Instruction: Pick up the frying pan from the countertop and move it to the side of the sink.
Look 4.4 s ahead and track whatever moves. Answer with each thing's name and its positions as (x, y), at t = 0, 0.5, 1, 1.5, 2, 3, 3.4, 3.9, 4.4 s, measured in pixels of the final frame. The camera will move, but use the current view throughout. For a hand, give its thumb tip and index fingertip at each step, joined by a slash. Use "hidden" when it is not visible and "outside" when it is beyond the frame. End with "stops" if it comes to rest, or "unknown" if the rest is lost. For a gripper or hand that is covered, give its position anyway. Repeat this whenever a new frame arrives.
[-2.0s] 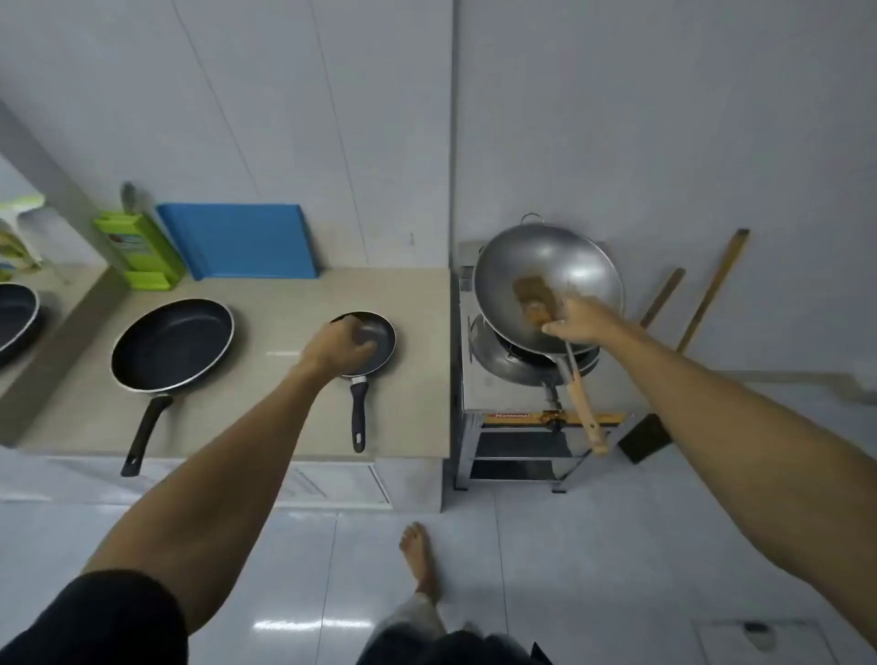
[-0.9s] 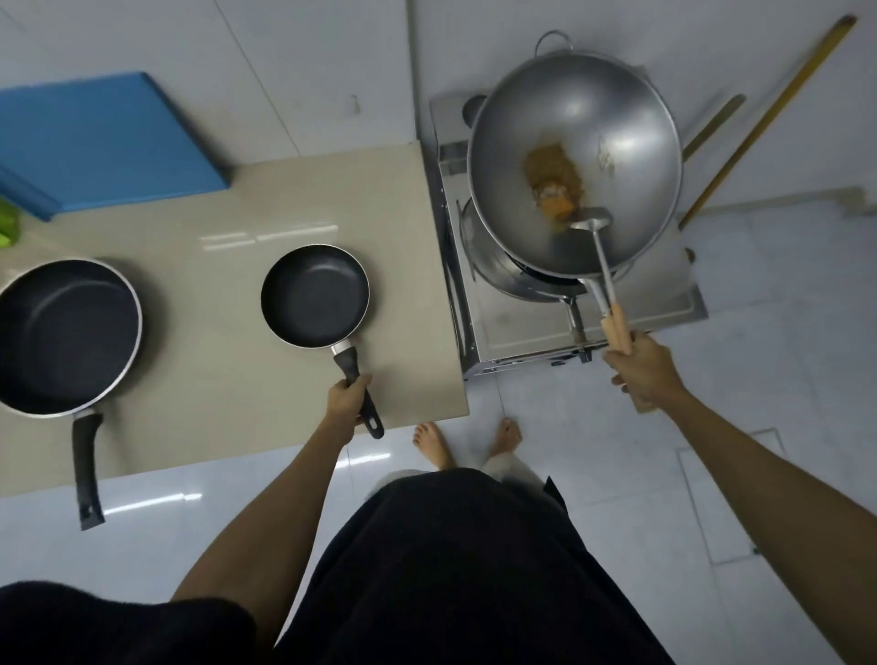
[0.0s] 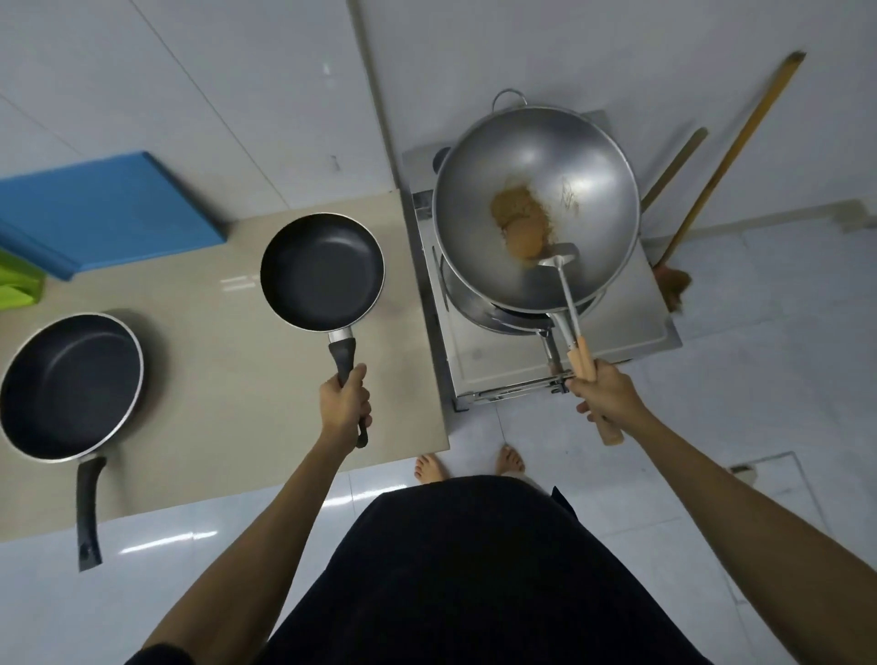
small black frying pan: (322, 273) (393, 241) (356, 271) (259, 349) outside outside outside outside outside
steel wok with spatula: (536, 210) (544, 211) (538, 219) (427, 240) (143, 306) outside outside outside outside
left hand: (362, 371)/(359, 389) (395, 364)/(386, 385) (400, 384)/(394, 408) (332, 459)/(332, 487) outside outside outside outside outside
right hand: (567, 379)/(577, 374) (567, 383)/(572, 395) (590, 394)/(597, 396) (555, 421)/(564, 417) (313, 507)/(321, 498) outside outside outside outside

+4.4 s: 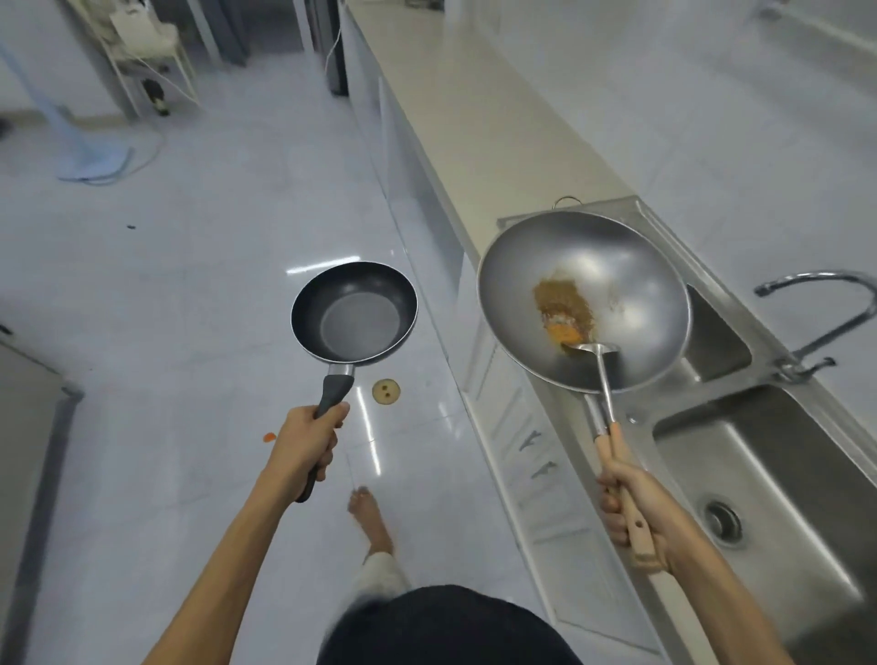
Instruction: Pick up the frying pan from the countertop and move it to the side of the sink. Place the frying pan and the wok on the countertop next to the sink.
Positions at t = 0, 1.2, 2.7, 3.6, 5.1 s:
small black frying pan: (355, 314) (452, 93) (522, 124) (526, 133) (531, 135)
steel wok with spatula: (585, 302) (591, 201) (605, 220) (605, 229) (606, 237)
left hand: (343, 406)/(339, 428) (420, 144)/(411, 143) (477, 151)/(470, 147) (483, 160)/(475, 157) (488, 158)/(486, 158)
right hand: (596, 481)/(610, 491) (514, 237)/(515, 235) (498, 225)/(498, 224) (494, 215)/(489, 233) (498, 220)/(497, 241)

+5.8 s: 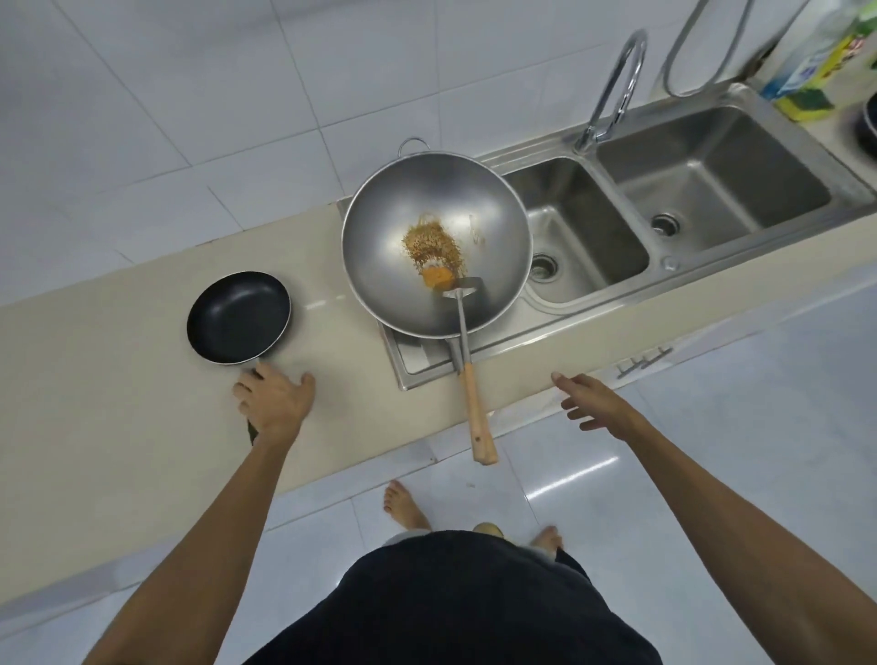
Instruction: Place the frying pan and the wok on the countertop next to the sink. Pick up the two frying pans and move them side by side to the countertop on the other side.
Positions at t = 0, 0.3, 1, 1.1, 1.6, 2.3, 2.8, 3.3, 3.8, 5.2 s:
large black frying pan: (869, 126) (869, 126) (869, 126) (869, 126) (869, 126) (869, 126) (869, 126) outside outside outside
left hand: (307, 380)/(266, 379) (446, 318)/(402, 305) (781, 196)/(731, 172) (809, 184)/(755, 166) outside/(859, 106) outside outside outside outside outside
right hand: (553, 373)/(560, 389) (676, 340)/(684, 342) outside outside outside outside outside outside outside outside

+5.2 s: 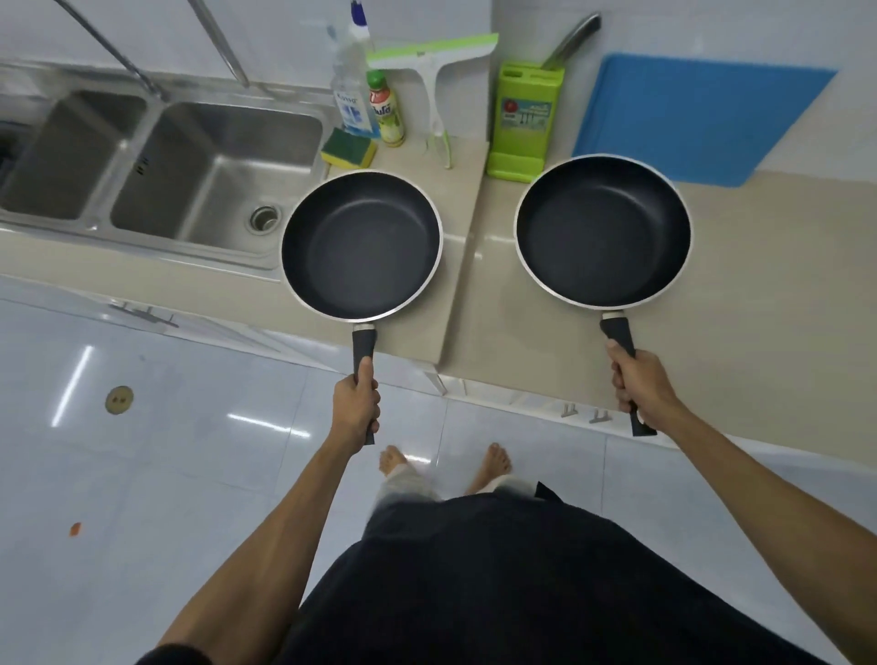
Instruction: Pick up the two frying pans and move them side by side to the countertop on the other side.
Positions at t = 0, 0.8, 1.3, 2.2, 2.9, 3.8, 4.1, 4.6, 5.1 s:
large black frying pan: (362, 247) (4, 271) outside outside outside outside outside outside outside
large black frying pan: (603, 232) (279, 199) (87, 203) outside outside outside outside stops
left hand: (366, 361)/(372, 393) (33, 402)/(63, 430) outside outside outside outside outside outside outside
right hand: (610, 342)/(615, 367) (290, 306)/(307, 326) (81, 271)/(106, 279) outside outside outside outside outside outside

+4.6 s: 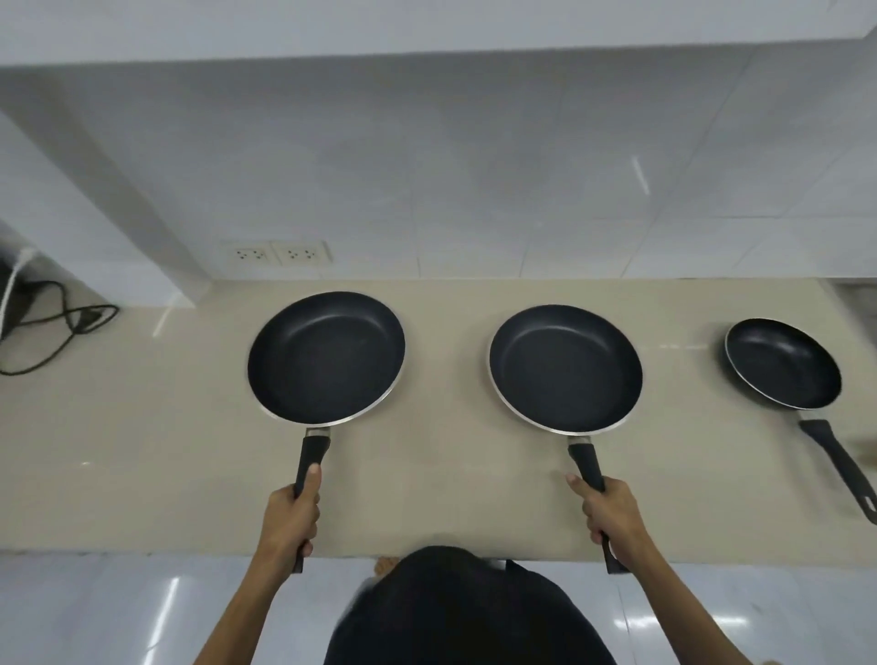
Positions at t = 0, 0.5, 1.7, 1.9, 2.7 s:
large black frying pan: (326, 359) (320, 352) (301, 344) stops
large black frying pan: (565, 370) (541, 363) (530, 359) stops
left hand: (317, 467)/(312, 505) (301, 451)/(295, 487) (287, 441)/(284, 470) (289, 440)/(284, 469) (296, 442)/(290, 475)
right hand: (571, 481)/(586, 498) (543, 474)/(555, 488) (537, 451)/(546, 484) (538, 449)/(546, 484) (541, 445)/(547, 479)

